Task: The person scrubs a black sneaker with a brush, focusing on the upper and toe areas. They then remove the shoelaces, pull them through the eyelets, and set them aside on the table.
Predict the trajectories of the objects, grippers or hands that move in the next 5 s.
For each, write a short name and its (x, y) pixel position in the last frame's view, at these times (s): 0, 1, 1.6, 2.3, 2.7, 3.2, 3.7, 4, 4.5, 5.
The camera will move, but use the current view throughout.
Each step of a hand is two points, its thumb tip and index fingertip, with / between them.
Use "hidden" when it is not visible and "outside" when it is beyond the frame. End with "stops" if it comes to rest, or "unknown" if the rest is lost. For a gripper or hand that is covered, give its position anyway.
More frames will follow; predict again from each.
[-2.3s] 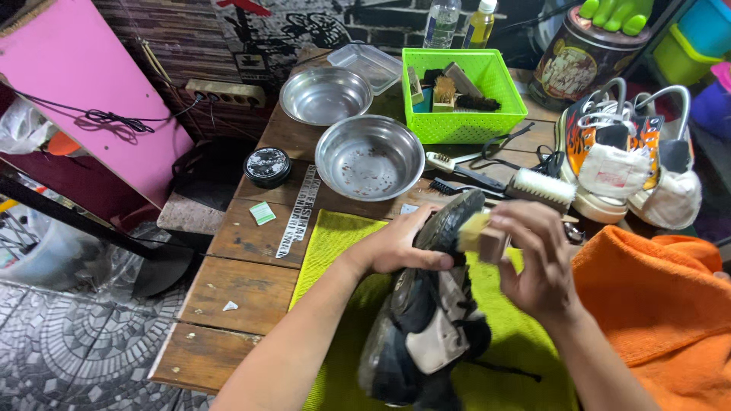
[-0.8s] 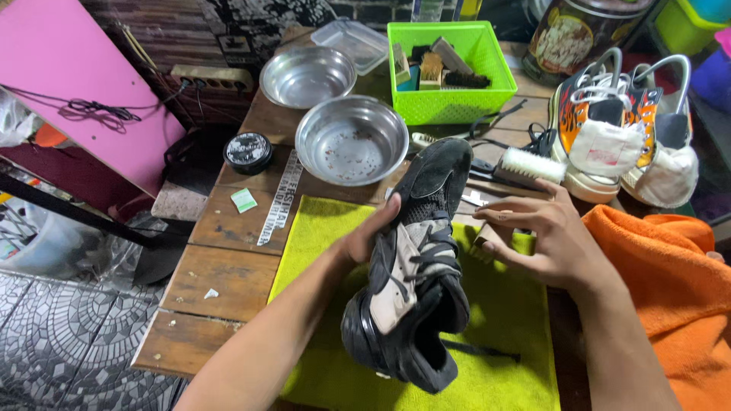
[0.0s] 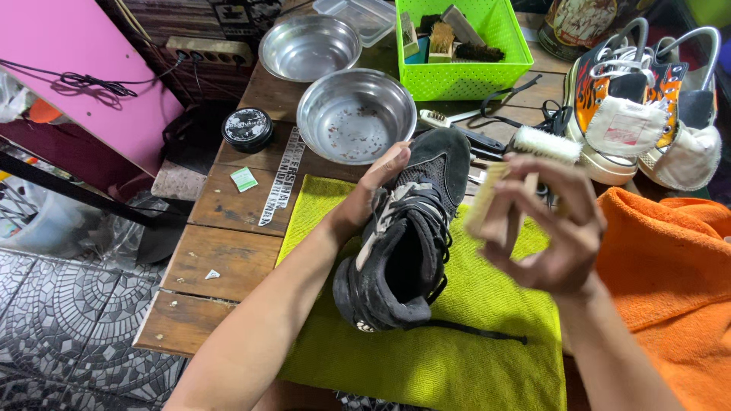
black sneaker: (405, 234) (414, 240) (423, 259) (424, 258) (424, 263) (426, 264) (428, 266) (426, 269) (425, 252) (425, 249)
wooden block shoe brush: (500, 205) (516, 189) (516, 229) (518, 213) stops
black shoelace: (418, 211) (418, 211) (418, 211) (443, 245) (448, 263) (453, 267) (459, 256) (459, 257) (430, 233) (417, 210)
left hand: (409, 151)/(434, 153) (426, 183)/(435, 149) (418, 222)/(419, 223) (432, 252)/(454, 252) (451, 254)/(460, 263) (444, 258)/(445, 255) (455, 254)/(446, 248) (450, 258)/(440, 249) (420, 218)/(407, 216) (396, 187)/(392, 188)
right hand: (478, 238)/(502, 185) (497, 208)/(504, 164) (478, 240)/(490, 238) (447, 276)/(493, 286) (452, 289)/(498, 287) (449, 273)/(489, 284) (451, 270)/(499, 285) (461, 275)/(505, 285) (465, 274)/(499, 306) (462, 271)/(513, 281)

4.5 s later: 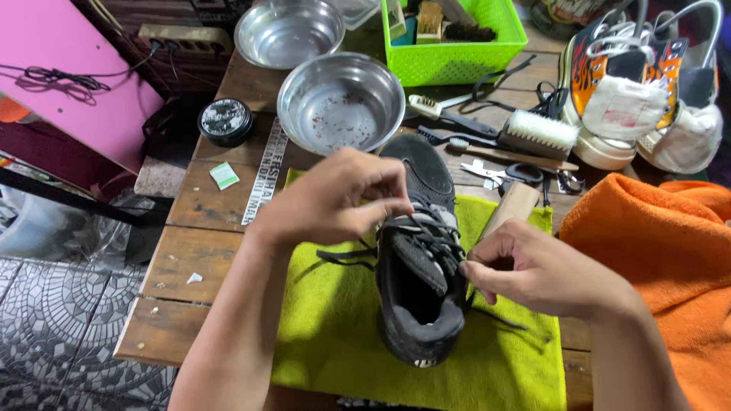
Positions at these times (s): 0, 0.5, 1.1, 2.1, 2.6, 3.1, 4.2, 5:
black shoelace: (423, 231) (408, 207) (442, 237) (447, 247) (423, 225) (413, 220) (453, 253) (454, 260)
left hand: (412, 215)/(397, 213) (385, 183)/(380, 184) (423, 246)/(462, 245) (441, 245)/(432, 233) (410, 213)/(405, 210) (377, 186)/(373, 188) (445, 257)/(455, 254) (440, 248)/(449, 256)
right hand: (460, 272)/(496, 304) (457, 269)/(511, 278) (452, 271)/(502, 291) (454, 271)/(489, 309) (460, 272)/(492, 306) (468, 273)/(500, 305) (459, 270)/(498, 289) (469, 277)/(470, 270)

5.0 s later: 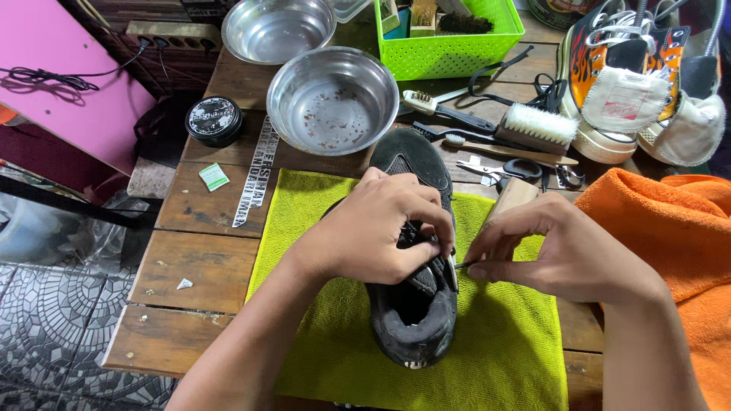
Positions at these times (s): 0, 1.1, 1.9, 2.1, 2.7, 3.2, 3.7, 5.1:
black sneaker: (416, 268) (419, 254) (416, 273) (415, 272) (414, 269) (413, 266) (414, 263) (415, 257)
black shoelace: (450, 263) (435, 246) (447, 253) (448, 254) (445, 254) (445, 254) (445, 249) (423, 213)
left hand: (435, 250)/(445, 258) (442, 271)/(451, 267) (444, 258)/(446, 254) (438, 259)/(442, 255) (440, 258)/(437, 256) (440, 255)/(434, 254) (435, 253)/(428, 248) (391, 296)/(372, 282)
right hand: (466, 279)/(467, 272) (466, 282)/(467, 279) (461, 277)/(458, 279) (466, 277)/(458, 280) (465, 281)/(460, 274) (463, 282)/(458, 278) (459, 280)/(479, 279) (443, 294)/(493, 281)

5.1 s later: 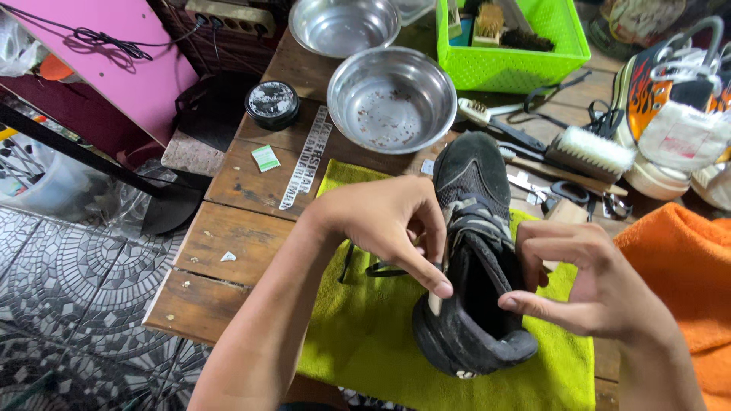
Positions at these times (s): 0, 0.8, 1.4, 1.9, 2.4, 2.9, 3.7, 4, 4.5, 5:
black sneaker: (473, 260) (446, 243) (443, 279) (449, 267) (471, 261) (471, 262) (460, 295) (464, 277) (465, 254) (459, 290)
black shoelace: (471, 223) (471, 223) (447, 234) (389, 268) (384, 269) (388, 267) (388, 265) (384, 263) (481, 231) (417, 259)
left hand: (450, 294)/(426, 279) (424, 274)/(408, 263) (417, 277)/(405, 266) (416, 274)/(407, 264) (433, 280)/(431, 271) (448, 295)/(426, 268) (430, 290)/(418, 266) (426, 283)/(423, 266) (424, 281)/(406, 259) (429, 286)/(418, 264)
right hand: (496, 300)/(548, 295) (444, 276)/(435, 272) (421, 250)/(427, 258) (429, 270)/(442, 273) (445, 263)/(462, 277) (449, 270)/(465, 271) (428, 258)/(450, 263) (427, 254)/(458, 270) (505, 181)/(524, 221) (441, 269)/(451, 265)

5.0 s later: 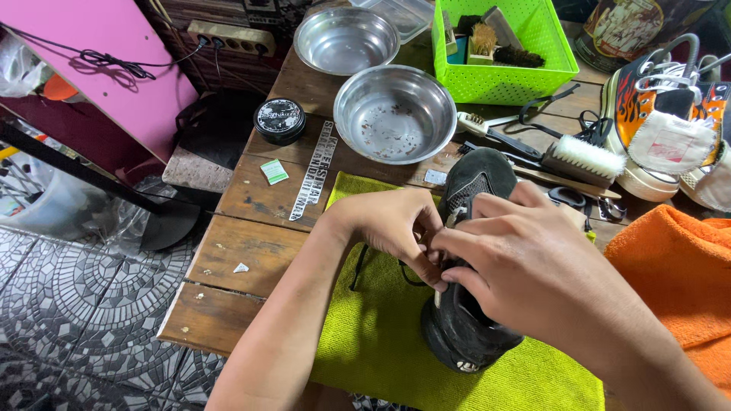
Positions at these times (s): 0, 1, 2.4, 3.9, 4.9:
black sneaker: (468, 291) (483, 258) (485, 274) (482, 269) (478, 260)
black shoelace: (423, 265) (495, 247) (475, 233) (472, 232) (487, 227)
left hand: (439, 288)/(427, 268) (446, 285)/(431, 270) (459, 282)/(454, 265) (454, 294)/(444, 275) (425, 298)/(423, 271)
right hand: (450, 272)/(459, 268) (539, 228)/(621, 251) (505, 226)/(509, 269) (480, 262)/(485, 266) (673, 254)/(642, 252)

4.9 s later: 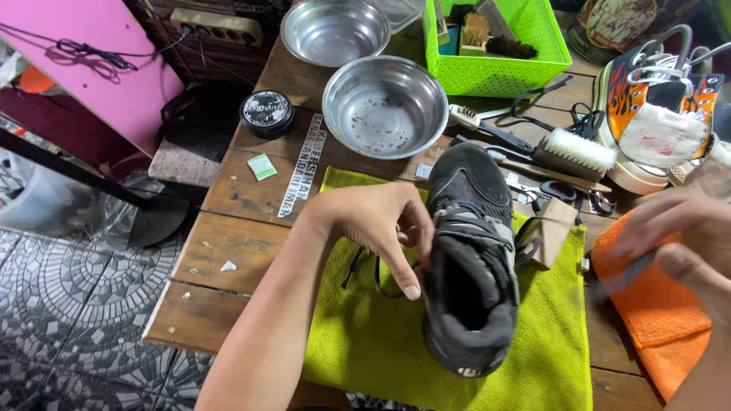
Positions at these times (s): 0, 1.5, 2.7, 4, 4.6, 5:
black sneaker: (471, 258) (480, 274) (476, 265) (480, 282) (486, 261) (479, 261)
black shoelace: (480, 223) (511, 252) (452, 235) (514, 259) (446, 232) (398, 240)
left hand: (416, 296)/(414, 269) (497, 250)/(505, 252) (412, 224)/(414, 227) (505, 244)/(491, 239) (421, 215)/(387, 227) (333, 244)/(334, 251)
right hand: (664, 250)/(634, 248) (507, 296)/(568, 287) (521, 276)/(537, 324) (528, 277)/(537, 326) (539, 272)/(545, 327) (536, 272)/(552, 326)

